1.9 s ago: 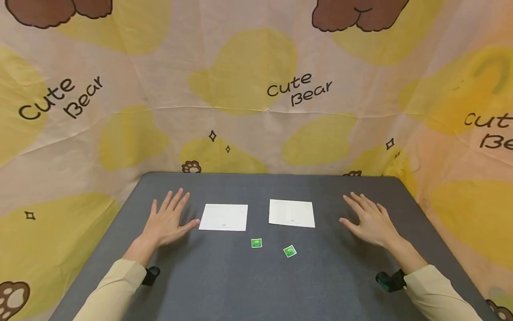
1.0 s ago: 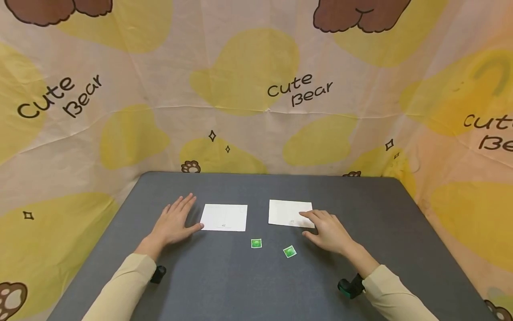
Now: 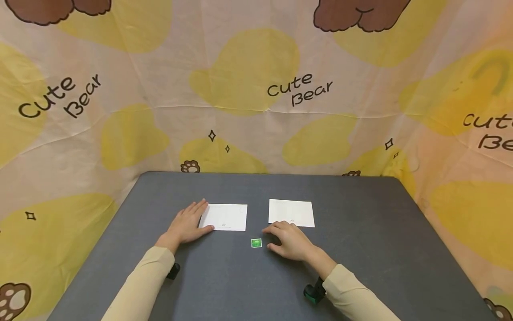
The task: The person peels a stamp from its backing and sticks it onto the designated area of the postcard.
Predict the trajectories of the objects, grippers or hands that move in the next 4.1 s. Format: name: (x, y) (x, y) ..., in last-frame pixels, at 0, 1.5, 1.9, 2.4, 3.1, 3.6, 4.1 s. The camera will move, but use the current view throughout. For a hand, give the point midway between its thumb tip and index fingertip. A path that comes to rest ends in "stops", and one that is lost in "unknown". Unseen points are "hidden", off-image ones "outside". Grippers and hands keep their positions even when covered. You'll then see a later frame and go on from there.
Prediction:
green postage stamp: (256, 243) (256, 243) (254, 242) (254, 240) (265, 234) (272, 229) (271, 226)
left hand: (207, 215) (210, 217) (210, 217) (211, 218) (228, 222) (244, 225) (255, 228)
right hand: (263, 239) (254, 243) (253, 242) (250, 238) (263, 229) (273, 224) (272, 222)

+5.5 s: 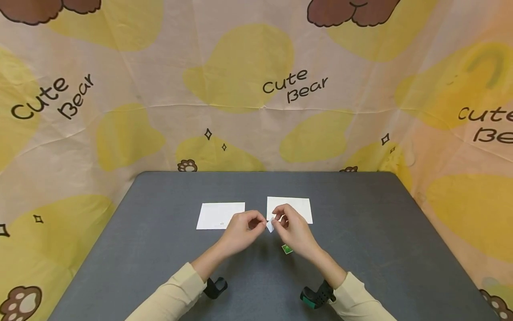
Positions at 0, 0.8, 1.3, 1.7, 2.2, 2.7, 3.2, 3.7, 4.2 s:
green postage stamp: (270, 226) (270, 224) (271, 224) (270, 225) (268, 228) (265, 229) (261, 226) stops
small white stamp backing paper: hidden hidden hidden hidden (272, 227) (273, 226) (275, 225) (271, 233) (266, 241)
left hand: (262, 226) (264, 223) (267, 225) (266, 227) (261, 229) (257, 229) (253, 227) stops
right hand: (272, 219) (271, 227) (271, 227) (269, 227) (272, 228) (276, 226) (278, 225) (274, 233) (268, 239)

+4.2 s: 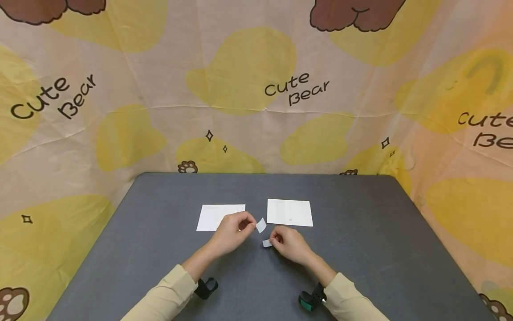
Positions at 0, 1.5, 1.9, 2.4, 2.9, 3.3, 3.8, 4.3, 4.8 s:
right hand: (269, 242) (267, 226) stops

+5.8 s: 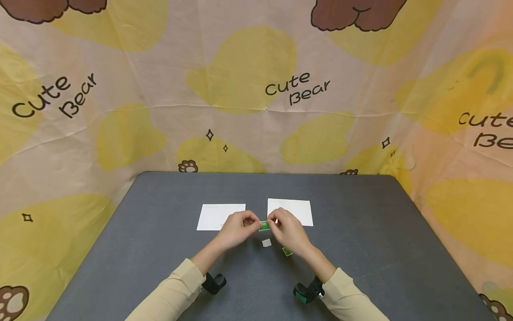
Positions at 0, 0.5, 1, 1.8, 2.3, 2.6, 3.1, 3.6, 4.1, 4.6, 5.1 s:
green postage stamp: (264, 226) (265, 229) (264, 230) (261, 226) (258, 225) (259, 224) (260, 225) (258, 224) (255, 223) stops
white postcard: (221, 217) (221, 217) (221, 217) (221, 217) (221, 217) (221, 217) (221, 217) (223, 217) (223, 219) (225, 224) (227, 231)
left hand: (257, 226) (257, 229) (257, 232) (253, 229) (248, 230) (239, 224) (221, 216) (213, 216) (214, 219) (215, 225) (218, 231)
right hand: (266, 223) (264, 224) (262, 224) (264, 224) (261, 222) (262, 223) (262, 223) (260, 223) (257, 222) stops

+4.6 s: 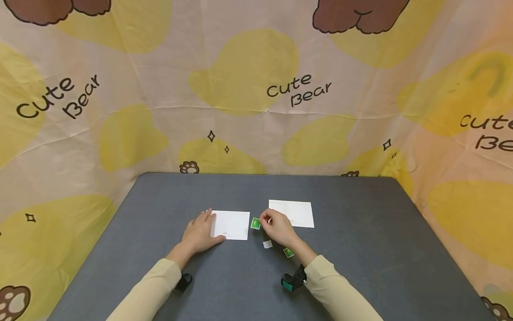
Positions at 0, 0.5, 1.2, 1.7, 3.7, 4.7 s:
white postcard: (226, 225) (228, 232) (229, 234) stops
right hand: (258, 222) (255, 222) (251, 225) (250, 225) (250, 225) (246, 225)

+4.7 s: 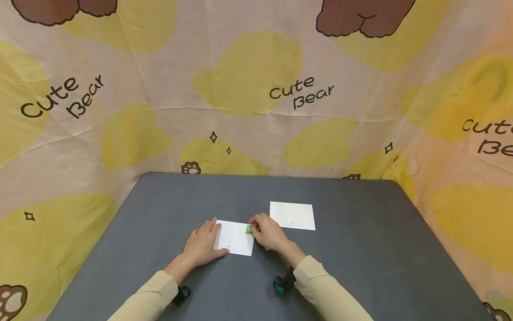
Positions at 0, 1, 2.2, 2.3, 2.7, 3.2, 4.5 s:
right hand: (248, 227) (244, 240) (248, 241) (249, 241) (250, 241) (250, 240) (273, 232)

